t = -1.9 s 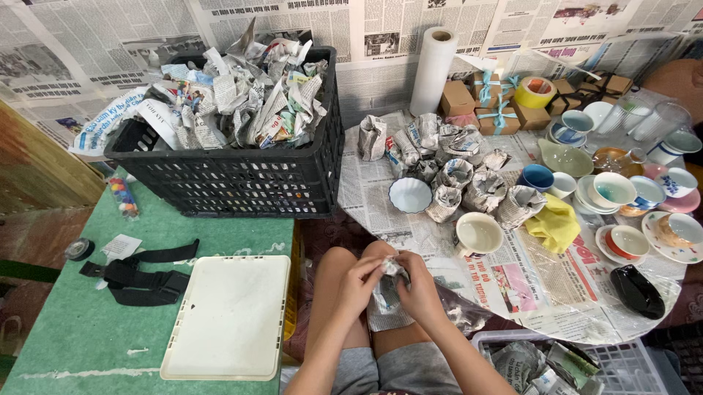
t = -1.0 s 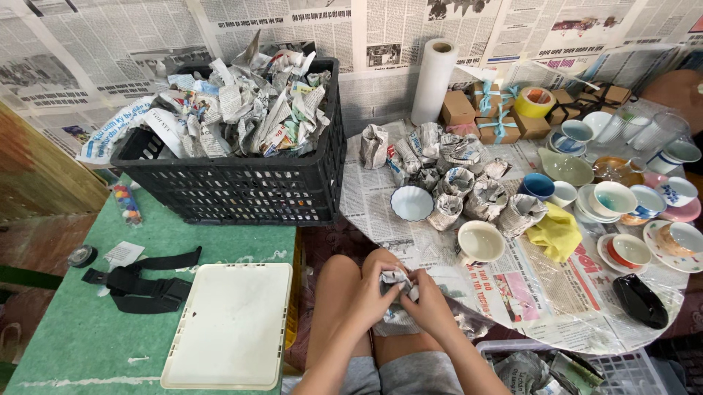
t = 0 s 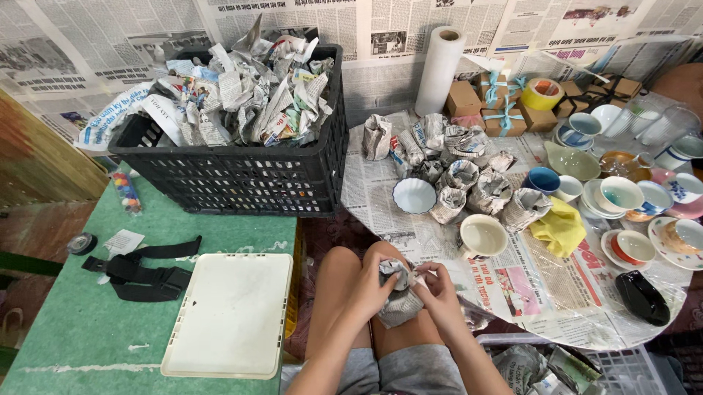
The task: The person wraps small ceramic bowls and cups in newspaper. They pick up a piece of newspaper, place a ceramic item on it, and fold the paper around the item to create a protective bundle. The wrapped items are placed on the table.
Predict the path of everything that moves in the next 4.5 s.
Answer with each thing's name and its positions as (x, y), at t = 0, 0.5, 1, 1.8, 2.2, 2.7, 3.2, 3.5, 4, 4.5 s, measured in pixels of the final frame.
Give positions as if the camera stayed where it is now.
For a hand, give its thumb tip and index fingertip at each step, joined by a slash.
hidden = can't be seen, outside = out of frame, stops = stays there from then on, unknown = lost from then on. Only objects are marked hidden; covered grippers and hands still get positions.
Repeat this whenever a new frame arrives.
small bowl wrapped in newspaper: (399, 292) (391, 291) (397, 294) (388, 290) (386, 290) (388, 285) (393, 278) (395, 279) (392, 279) (388, 287)
left hand: (398, 274)/(388, 260) (392, 269)/(390, 262) (386, 283)/(382, 260) (382, 271)/(381, 257) (375, 264)/(374, 259) (385, 279)/(388, 269) (393, 288)/(387, 282) (389, 292)/(389, 280) (385, 290)/(389, 278) (377, 283)/(376, 267)
right hand: (415, 283)/(420, 272) (403, 278)/(398, 263) (421, 281)/(421, 265) (395, 340)/(392, 287) (404, 326)/(380, 299) (395, 302)/(394, 293) (408, 290)/(396, 265) (410, 299)/(393, 274) (402, 302)/(394, 288) (390, 316)/(393, 297)

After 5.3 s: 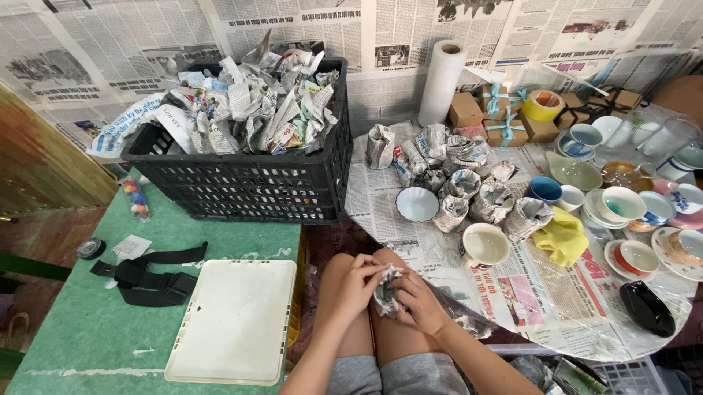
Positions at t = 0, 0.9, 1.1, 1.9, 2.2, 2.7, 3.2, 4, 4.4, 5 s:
small bowl wrapped in newspaper: (388, 292) (391, 297) (395, 289) (395, 296) (395, 293) (391, 298) (397, 300) (395, 300) (402, 293) (403, 301)
left hand: (385, 274)/(389, 265) (368, 281)/(380, 278) (370, 270)/(375, 278) (377, 271)/(379, 284) (368, 264)/(376, 278) (369, 270)/(374, 283) (374, 273)/(380, 281) (385, 283)/(372, 275) (400, 295)/(392, 289) (402, 308)/(390, 313)
right hand: (394, 305)/(400, 301) (407, 273)/(400, 283) (417, 264)/(404, 271) (412, 265)/(398, 273) (412, 261)/(398, 267) (408, 267)/(396, 275) (416, 264)/(412, 284) (409, 285)/(416, 296) (406, 283)/(418, 278) (408, 309)/(420, 309)

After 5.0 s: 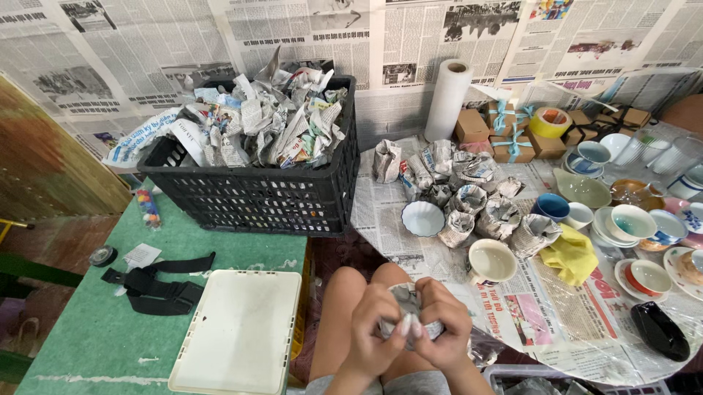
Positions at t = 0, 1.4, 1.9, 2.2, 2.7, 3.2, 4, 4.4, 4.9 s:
small bowl wrapped in newspaper: (408, 313) (410, 324) (417, 331) (408, 324) (405, 306) (400, 299) stops
left hand: (406, 320)/(394, 324) (411, 345)/(390, 350) (359, 279)/(383, 257) (397, 287)/(420, 285) (401, 284)/(413, 282) (388, 285)/(385, 260) (391, 285)/(369, 254) (378, 288)/(379, 290) (388, 287)/(391, 281)
right hand: (412, 321)/(424, 322) (417, 335)/(424, 326) (439, 337)/(452, 348) (427, 329)/(442, 338) (412, 310)/(420, 304) (410, 297)/(408, 273) (407, 292)/(407, 288) stops

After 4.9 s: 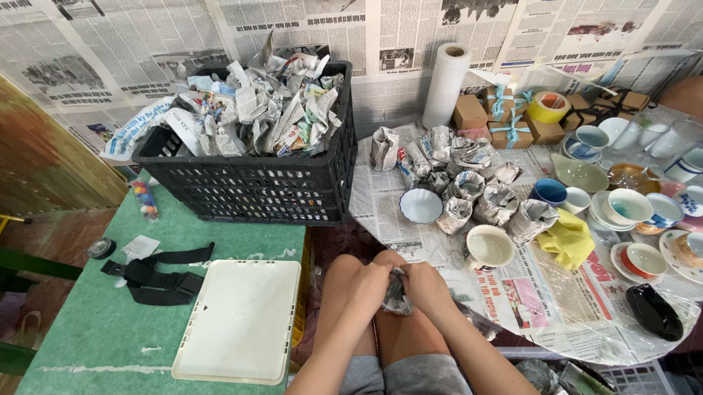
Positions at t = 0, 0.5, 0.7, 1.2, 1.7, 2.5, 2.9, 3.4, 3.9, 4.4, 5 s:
left hand: (386, 275)/(389, 270) (381, 275)/(383, 273) (385, 277)/(381, 266) (387, 286)/(387, 266) (379, 281)/(384, 266) (386, 287)/(393, 266) (387, 283)/(395, 260) (370, 268)/(385, 254) (388, 275)/(390, 256) stops
right hand: (404, 277)/(404, 274) (406, 294)/(402, 268) (412, 290)/(401, 261) (406, 291)/(397, 265) (404, 292)/(404, 274) (407, 295)/(403, 274) (407, 287)/(402, 265) (395, 284)/(399, 256) (411, 288)/(406, 248) (400, 283)/(391, 256) (396, 272)/(388, 263)

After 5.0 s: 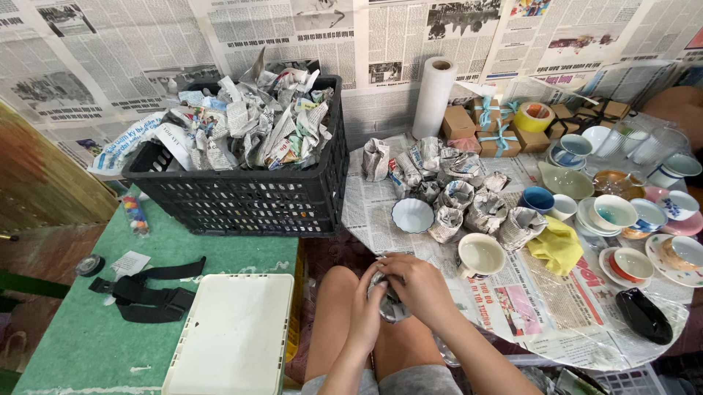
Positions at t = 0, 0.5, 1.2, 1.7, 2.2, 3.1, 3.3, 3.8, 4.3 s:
small bowl wrapped in newspaper: (392, 296) (405, 304) (399, 296) (393, 297) (392, 298) (394, 284) (396, 286) (402, 284) (404, 257)
left hand: (380, 283)/(381, 264) (388, 294)/(388, 270) (382, 291)/(382, 276) (385, 285)/(390, 266) (383, 284)/(392, 268) (381, 282)/(387, 261) (381, 282)/(387, 262) (383, 267)/(393, 254) (386, 242)/(396, 233)
right hand: (390, 279)/(382, 271) (397, 282)/(396, 277) (396, 286)/(393, 269) (406, 301)/(398, 273) (396, 296)/(393, 272) (405, 286)/(397, 259) (399, 285)/(398, 260) (407, 276)/(407, 250) (402, 294)/(411, 233)

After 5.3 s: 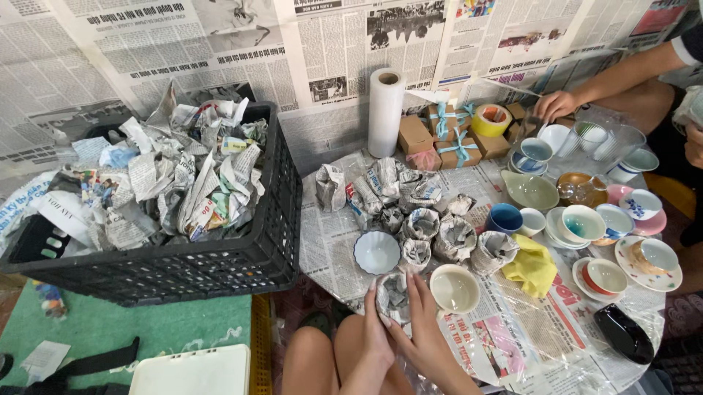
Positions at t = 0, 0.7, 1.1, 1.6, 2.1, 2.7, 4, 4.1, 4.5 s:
small bowl wrapped in newspaper: (393, 298) (451, 247) (461, 225) stops
newspaper sheet with colour photos and red headline: hidden hidden hidden hidden hidden hidden (227, 142) (238, 130) (284, 169)
bunch of crumpled newspaper: (209, 187) (209, 187) (209, 187) (209, 187) (209, 187) (180, 168) (146, 195) (137, 193) (134, 174)
left hand: (371, 289)/(395, 281) (383, 271)/(402, 269) (380, 270)/(394, 267) (356, 274)/(362, 263) (236, 225)/(235, 211) (158, 207)/(124, 185) (194, 220)/(176, 214) (193, 221)/(170, 218) (171, 214)/(132, 195)
right hand: (386, 322)/(412, 275) (437, 269)/(467, 229) (451, 241)/(479, 207) (437, 246)/(467, 219) (300, 256)/(303, 225) (196, 201)/(226, 149) (278, 157)/(276, 152) (295, 161)/(293, 153) (334, 197)/(335, 188)

